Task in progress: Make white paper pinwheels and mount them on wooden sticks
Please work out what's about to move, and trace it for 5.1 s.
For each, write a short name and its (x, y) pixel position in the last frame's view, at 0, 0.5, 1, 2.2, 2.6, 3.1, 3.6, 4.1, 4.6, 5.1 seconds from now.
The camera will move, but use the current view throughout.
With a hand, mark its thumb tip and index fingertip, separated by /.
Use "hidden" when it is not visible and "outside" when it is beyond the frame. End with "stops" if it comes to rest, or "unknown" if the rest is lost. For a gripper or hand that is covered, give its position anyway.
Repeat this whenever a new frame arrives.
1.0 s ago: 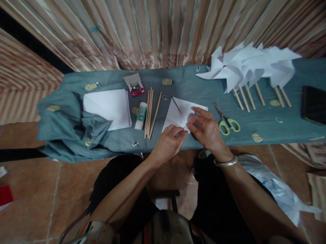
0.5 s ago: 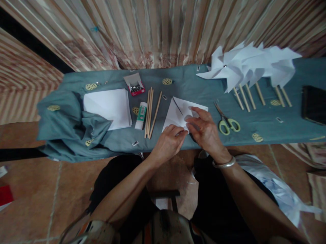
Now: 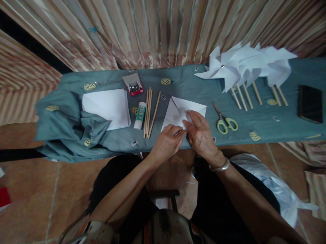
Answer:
white paper pinwheel without a stick: (182, 119) (183, 120) (182, 119) (190, 124) (187, 119) (187, 121) (189, 126) stops
left hand: (183, 137)/(187, 134) (184, 138)/(186, 135) (184, 137)/(187, 132) (176, 132)/(187, 122) (190, 143)/(191, 137) (187, 139)/(186, 139) (184, 145)/(184, 145) (185, 147)/(185, 146) (185, 147)/(189, 142) (185, 146)/(189, 141)
right hand: (188, 129)/(179, 122) (184, 128)/(179, 124) (199, 121)/(189, 111) (209, 124)/(209, 119) (205, 127)/(206, 123) (210, 129)/(200, 125) (203, 144)/(200, 140) (195, 136)/(195, 137) (192, 131)/(192, 133) (191, 130)/(191, 132)

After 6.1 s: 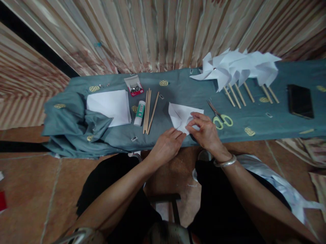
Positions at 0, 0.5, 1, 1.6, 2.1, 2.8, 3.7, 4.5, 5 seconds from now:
left hand: (182, 141)/(186, 137) (182, 141)/(185, 138) (183, 140)/(185, 138) (182, 139)/(185, 137) (178, 137)/(184, 133) (173, 133)/(179, 129) (185, 142)/(187, 135) (182, 138)/(183, 138) (181, 139)/(183, 139)
right hand: (187, 126)/(187, 127) (187, 129)/(180, 124) (186, 134)/(179, 125) (198, 117)/(195, 105) (203, 114)/(201, 109) (198, 117)/(197, 112) (199, 128)/(200, 124) (201, 138)/(194, 132) (194, 136)/(189, 132)

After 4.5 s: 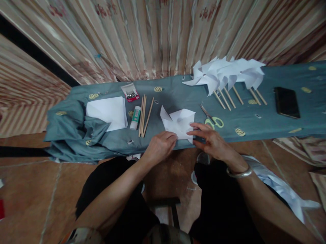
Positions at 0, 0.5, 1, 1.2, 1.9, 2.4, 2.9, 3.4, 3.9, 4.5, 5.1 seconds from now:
right hand: (194, 140)/(187, 134) (186, 138)/(182, 134) (181, 131)/(181, 132) (181, 130)/(181, 130) (179, 129)/(180, 130) (179, 128)/(179, 130) (179, 129)/(180, 130) (179, 129)/(178, 129) (178, 128)/(175, 126) (179, 133)/(171, 126) (178, 135)/(170, 124)

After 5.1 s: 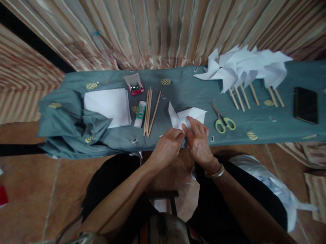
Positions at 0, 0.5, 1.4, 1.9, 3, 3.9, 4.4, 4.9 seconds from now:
white paper pinwheel without a stick: (183, 123) (186, 123) (187, 126) (189, 125) (185, 126) (183, 124) stops
left hand: (180, 140)/(184, 139) (181, 141)/(184, 139) (174, 125)/(179, 123) (190, 145)/(196, 137) (185, 143)/(185, 142) (183, 139)/(186, 135) (183, 138)/(187, 133) (183, 140)/(190, 130)
right hand: (186, 135)/(179, 123) (202, 122)/(202, 107) (201, 133)/(201, 123) (208, 129)/(206, 119) (203, 130)/(196, 123) (197, 133)/(191, 126) (196, 131)/(194, 130) (191, 127)/(191, 128)

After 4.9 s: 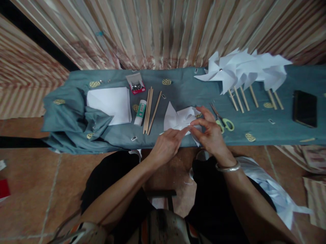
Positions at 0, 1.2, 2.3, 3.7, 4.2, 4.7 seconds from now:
left hand: (181, 139)/(188, 129) (179, 137)/(184, 135) (179, 137)/(184, 135) (179, 137)/(184, 136) (179, 139)/(185, 137) (157, 129)/(165, 124)
right hand: (189, 127)/(189, 127) (190, 126)/(186, 124) (189, 125)/(184, 125) (187, 127)/(182, 124) stops

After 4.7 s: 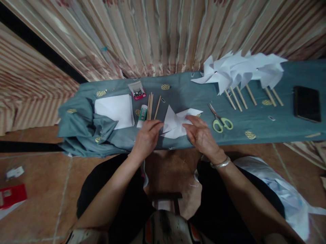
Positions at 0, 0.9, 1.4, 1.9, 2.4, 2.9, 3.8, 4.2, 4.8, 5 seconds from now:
left hand: (158, 131)/(165, 126) (177, 123)/(181, 119) (178, 123)/(180, 116) (179, 124)/(180, 117) (180, 124)/(181, 116) (181, 124)/(181, 116) (180, 124)/(182, 116) (178, 119)/(177, 109) (167, 124)/(167, 117) (168, 122)/(167, 119)

